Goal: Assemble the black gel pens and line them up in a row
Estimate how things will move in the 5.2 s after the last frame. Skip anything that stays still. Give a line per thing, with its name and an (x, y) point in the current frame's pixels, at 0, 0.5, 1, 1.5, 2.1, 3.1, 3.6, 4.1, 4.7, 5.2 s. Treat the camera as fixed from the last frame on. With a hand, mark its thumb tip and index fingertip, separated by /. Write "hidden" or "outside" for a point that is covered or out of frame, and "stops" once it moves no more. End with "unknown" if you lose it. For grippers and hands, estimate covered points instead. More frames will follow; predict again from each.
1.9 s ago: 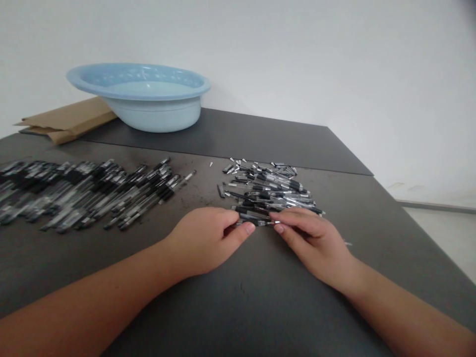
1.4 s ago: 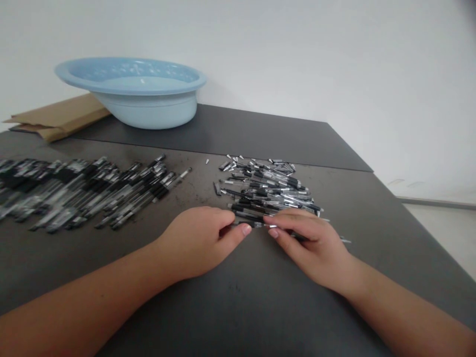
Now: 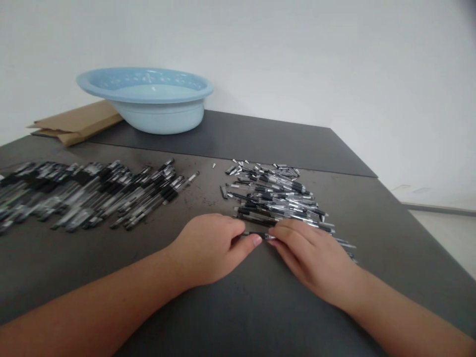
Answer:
black gel pen: (253, 234) (253, 238) (252, 238) (250, 237) (237, 190) (224, 195) (227, 200) (220, 189) (220, 195) (221, 198)
left hand: (257, 240)/(232, 249) (259, 243)/(232, 251) (261, 243)/(235, 251) (259, 241)/(235, 251) (233, 195)/(227, 220) (234, 198)/(237, 194) (238, 203)/(242, 203) (228, 194)/(225, 204) (224, 201)/(220, 207) (224, 204)/(217, 212)
right hand: (276, 248)/(268, 235) (287, 253)/(271, 243) (278, 248)/(270, 243) (273, 248)/(266, 238) (261, 190)/(259, 197) (242, 197)/(241, 199) (245, 199)/(245, 208) (252, 198)/(251, 198) (253, 196)/(252, 192) (263, 190)/(261, 184)

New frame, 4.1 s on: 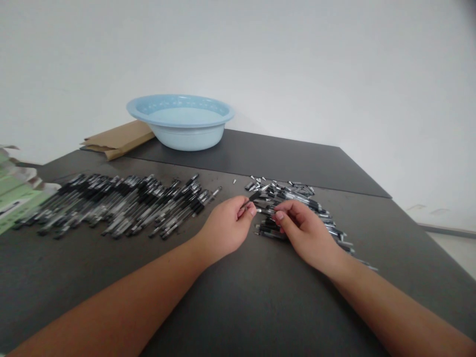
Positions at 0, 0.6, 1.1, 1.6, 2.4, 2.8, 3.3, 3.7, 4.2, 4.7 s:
black gel pen: (247, 203) (245, 209) (247, 212) (255, 213) (243, 201) (215, 196) (204, 209) stops
clear pen cap with black clip: hidden hidden (281, 206) (274, 209) (255, 198) hidden hidden hidden hidden hidden
left hand: (254, 209)/(250, 217) (247, 214)/(244, 220) (249, 217)/(243, 225) (252, 221)/(247, 228) (245, 206)/(241, 210) (216, 200)/(208, 199) (254, 220)/(248, 223) (249, 220)/(249, 223) (252, 225)/(255, 229) (261, 224)/(257, 225)
right hand: (277, 213)/(274, 213) (278, 211)/(276, 208) (289, 206)/(285, 201) (281, 210)/(279, 205) (276, 212)/(275, 197) (271, 225)/(264, 220) (276, 215)/(268, 216) (279, 218)/(272, 217) (279, 219)/(272, 214) (285, 216)/(278, 215)

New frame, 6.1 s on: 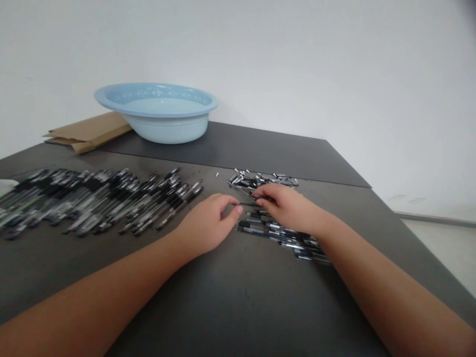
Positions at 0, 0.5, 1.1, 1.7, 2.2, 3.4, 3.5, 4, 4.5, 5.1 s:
black gel pen: hidden hidden (251, 208) (247, 210) (247, 210) (244, 205) (244, 207) (253, 225) (238, 216) (248, 223)
thin ink refill: (242, 204) (229, 191) (221, 185) (217, 183) (216, 184) hidden hidden hidden hidden hidden
left hand: (240, 207)/(238, 206) (235, 196)/(232, 208) (229, 189)/(232, 195) (223, 183)/(226, 190) (221, 185)/(225, 190) (242, 212)/(236, 221) (243, 215)/(237, 221) (253, 232)/(253, 236) (248, 245)/(261, 250) (256, 256)/(264, 243)
right hand: (259, 200)/(252, 200) (257, 198)/(253, 199) (254, 212)/(252, 211) (247, 218)/(242, 213) (247, 218)/(242, 212) (274, 210)/(259, 204) (271, 221)/(259, 210) (274, 238)/(272, 214) (267, 257)/(256, 237) (250, 251)/(246, 250)

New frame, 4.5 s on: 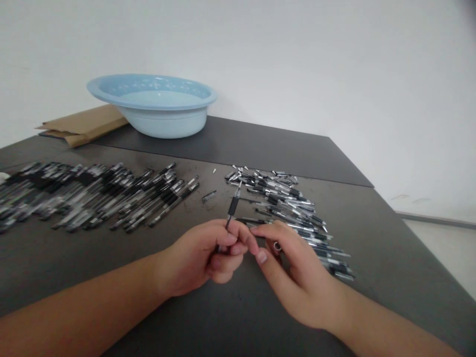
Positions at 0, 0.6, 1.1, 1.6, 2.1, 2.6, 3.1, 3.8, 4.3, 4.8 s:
black gel pen: (230, 216) (242, 223) (239, 220) (238, 221) (242, 224) (247, 226) (247, 233) (249, 233) (249, 232) (246, 221)
silver pen tip: (277, 246) hidden hidden (254, 236) (277, 218) (271, 224) (263, 234) (266, 235) (267, 234) (265, 218)
left hand: (239, 247)/(252, 253) (249, 258)/(258, 244) (256, 232)/(250, 245) (258, 234)/(253, 248) (244, 229)/(244, 229) (244, 233)/(248, 229) (243, 238)/(251, 226) (244, 240)/(256, 227) (244, 240)/(253, 232) (243, 225)/(242, 231)
right hand: (259, 260)/(248, 239) (243, 252)/(239, 250) (252, 244)/(253, 245) (260, 246)/(250, 235) (284, 223)/(277, 221) (280, 227)/(272, 227) (270, 236)/(264, 239) (271, 244)/(266, 235) (271, 245)/(266, 236) (278, 229)/(273, 220)

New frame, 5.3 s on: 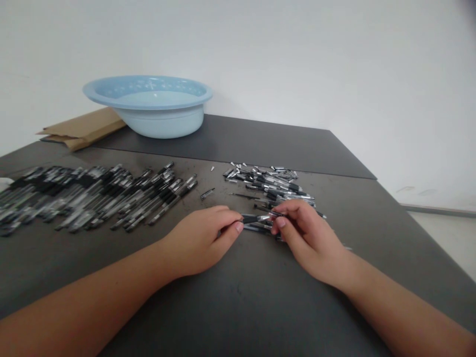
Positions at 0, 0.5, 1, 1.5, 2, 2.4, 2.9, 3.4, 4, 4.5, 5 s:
black gel pen: (245, 219) (245, 218) (246, 229) (217, 188) (187, 179) (181, 191) stops
clear pen cap with black clip: (278, 215) (279, 215) (267, 229) (229, 181) hidden hidden hidden hidden hidden hidden hidden
pile of pen parts: (275, 191) (275, 191) (275, 191) (275, 191) (275, 191) (275, 191) (257, 203) (246, 204) (279, 207) (269, 203) (269, 203)
left hand: (241, 226)/(241, 233) (241, 224)/(239, 234) (240, 233)/(242, 239) (215, 193)/(210, 201) (216, 196)/(210, 201) (217, 197)/(217, 200) (211, 191)/(212, 191) (222, 198)/(226, 199) (228, 202)/(236, 201) (222, 191)/(224, 198) (228, 208)/(232, 211)
right hand: (280, 221)/(273, 212) (279, 220)/(273, 213) (268, 230)/(262, 227) (267, 226)/(271, 195) (282, 207)/(281, 186) (262, 156)/(263, 151) (222, 171)/(211, 171) (243, 187)/(228, 185) (289, 186)/(276, 179) (281, 204)/(270, 199) (263, 210)/(259, 211)

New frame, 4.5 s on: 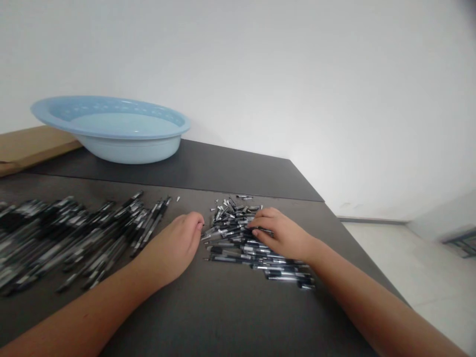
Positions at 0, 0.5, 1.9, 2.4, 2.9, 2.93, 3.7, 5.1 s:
black gel pen: hidden hidden (234, 244) (232, 257) (229, 265) (229, 265) (231, 278) (233, 276)
thin ink refill: hidden hidden hidden hidden (288, 252) (288, 252) (281, 258) (252, 276)
left hand: (200, 225)/(201, 230) (206, 241)/(209, 244) (217, 246)/(211, 248) (224, 251)/(229, 252) (222, 276)/(215, 287) (222, 276)/(215, 287) (221, 287)/(213, 293) (230, 286)/(229, 284)
right hand: (256, 233)/(246, 229) (240, 241)/(236, 242) (252, 248)/(247, 235) (236, 273)/(238, 283) (266, 253)/(260, 258) (267, 254)/(260, 259) (263, 263)/(257, 267) (254, 312)/(245, 258)

